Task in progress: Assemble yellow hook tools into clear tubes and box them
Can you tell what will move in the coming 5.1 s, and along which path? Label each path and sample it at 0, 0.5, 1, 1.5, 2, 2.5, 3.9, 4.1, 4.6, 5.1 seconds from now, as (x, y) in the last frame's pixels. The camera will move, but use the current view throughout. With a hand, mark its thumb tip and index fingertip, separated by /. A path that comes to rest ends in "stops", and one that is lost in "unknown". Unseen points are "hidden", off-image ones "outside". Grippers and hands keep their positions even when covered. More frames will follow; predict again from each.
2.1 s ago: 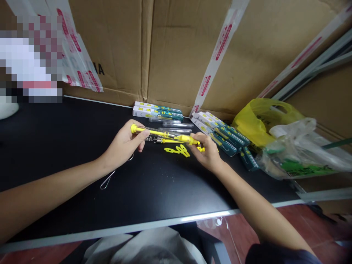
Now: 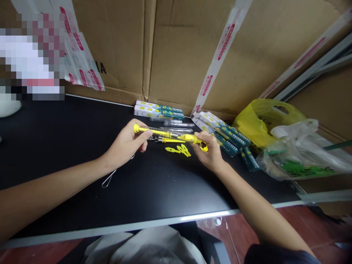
clear tube tool with yellow ends: (166, 134) (165, 134) (165, 135) (166, 134) (165, 133) (158, 143) (143, 154) stops
left hand: (151, 131)/(147, 131) (151, 132)/(147, 130) (151, 132)/(147, 131) (151, 131)/(147, 131) (152, 129)/(148, 130) (157, 147)/(155, 140) (158, 157)/(173, 152) (158, 156)/(173, 150) stops
right hand: (192, 144)/(193, 136) (192, 144)/(192, 137) (190, 145)/(194, 135) (189, 145)/(192, 134) (189, 145)/(191, 135) (182, 152)/(184, 143) (178, 154)/(182, 161) (177, 155)/(180, 158) (178, 158)/(185, 164) (176, 156)/(178, 155)

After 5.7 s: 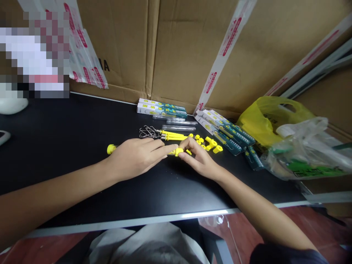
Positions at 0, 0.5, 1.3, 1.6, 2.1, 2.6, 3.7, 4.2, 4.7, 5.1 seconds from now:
clear tube tool with yellow ends: (146, 151) (146, 151) (146, 151) (146, 152) (147, 151) (148, 150) (128, 121) (139, 135) (141, 145) (143, 151)
bent metal wire handle: hidden hidden hidden hidden hidden hidden (127, 151) (156, 157) (163, 155) (169, 150)
left hand: (164, 154)/(175, 147) (163, 155)/(175, 148) (163, 154)/(175, 148) (164, 156)/(174, 148) (164, 155)/(174, 146) (164, 155)/(171, 148) (145, 119)/(147, 110) (157, 137)/(161, 127) (158, 143)/(163, 132) (157, 147)/(163, 139)
right hand: (180, 153)/(181, 153) (180, 154)/(180, 151) (179, 155)/(180, 153) (182, 155)/(179, 156) (177, 158)/(178, 149) (176, 157)/(176, 149) (135, 151)/(130, 144) (164, 166)/(164, 167) (170, 161)/(177, 157) (176, 142)/(181, 143)

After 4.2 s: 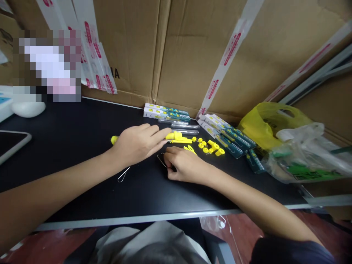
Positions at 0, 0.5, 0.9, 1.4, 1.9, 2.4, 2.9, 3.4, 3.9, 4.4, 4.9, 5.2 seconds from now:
clear tube tool with yellow ends: (147, 138) (149, 147) (151, 153) (151, 156) (150, 159) (149, 165) (149, 164) (147, 166) (149, 165) (146, 168) stops
bent metal wire handle: (162, 159) (169, 157) (175, 152) (175, 151) (172, 158) (175, 156) (178, 154) (175, 155) (185, 146) stops
left hand: (164, 140)/(168, 131) (165, 145)/(169, 135) (163, 150)/(168, 142) (169, 151)/(170, 146) (170, 151)/(170, 146) (173, 151)/(171, 154) (172, 153)/(172, 154) (174, 150)/(167, 158) (175, 146)/(169, 155) (174, 143)/(168, 162) (175, 144)/(159, 164) (175, 146)/(159, 166)
right hand: (169, 168)/(169, 169) (176, 163)/(182, 159) (182, 145)/(186, 146) (182, 147)/(186, 148) (173, 155)/(176, 156) (181, 149)/(180, 150) (184, 148)/(181, 150) (180, 151)/(180, 150) (172, 152)/(178, 156) (172, 153)/(181, 154) (171, 155)/(181, 157) (171, 159)/(181, 160)

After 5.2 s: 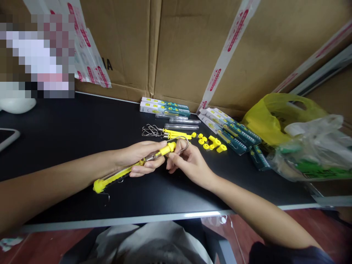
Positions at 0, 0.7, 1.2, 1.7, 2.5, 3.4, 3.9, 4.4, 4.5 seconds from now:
clear tube tool with yellow ends: (135, 166) (146, 161) (151, 155) (150, 155) (149, 151) (181, 141) (184, 140) (189, 137) (190, 137)
bent metal wire handle: (183, 144) (185, 140) (184, 152) (179, 158) (170, 160) (198, 133) (200, 134) (204, 131) (205, 131)
left hand: (171, 142)/(154, 163) (169, 149)/(166, 150) (167, 156)/(165, 150) (170, 159)/(164, 158) (167, 155)/(163, 152) (174, 148)/(173, 152) (173, 153)/(174, 153) (169, 160)/(176, 150) (169, 162)/(177, 151)
right hand: (165, 156)/(178, 157) (181, 141)/(182, 147) (173, 155)/(173, 146) (175, 161)/(174, 154) (171, 160)/(175, 148) (202, 121)/(194, 116) (203, 120)/(194, 118) (209, 117)/(200, 114) (209, 117)/(201, 114)

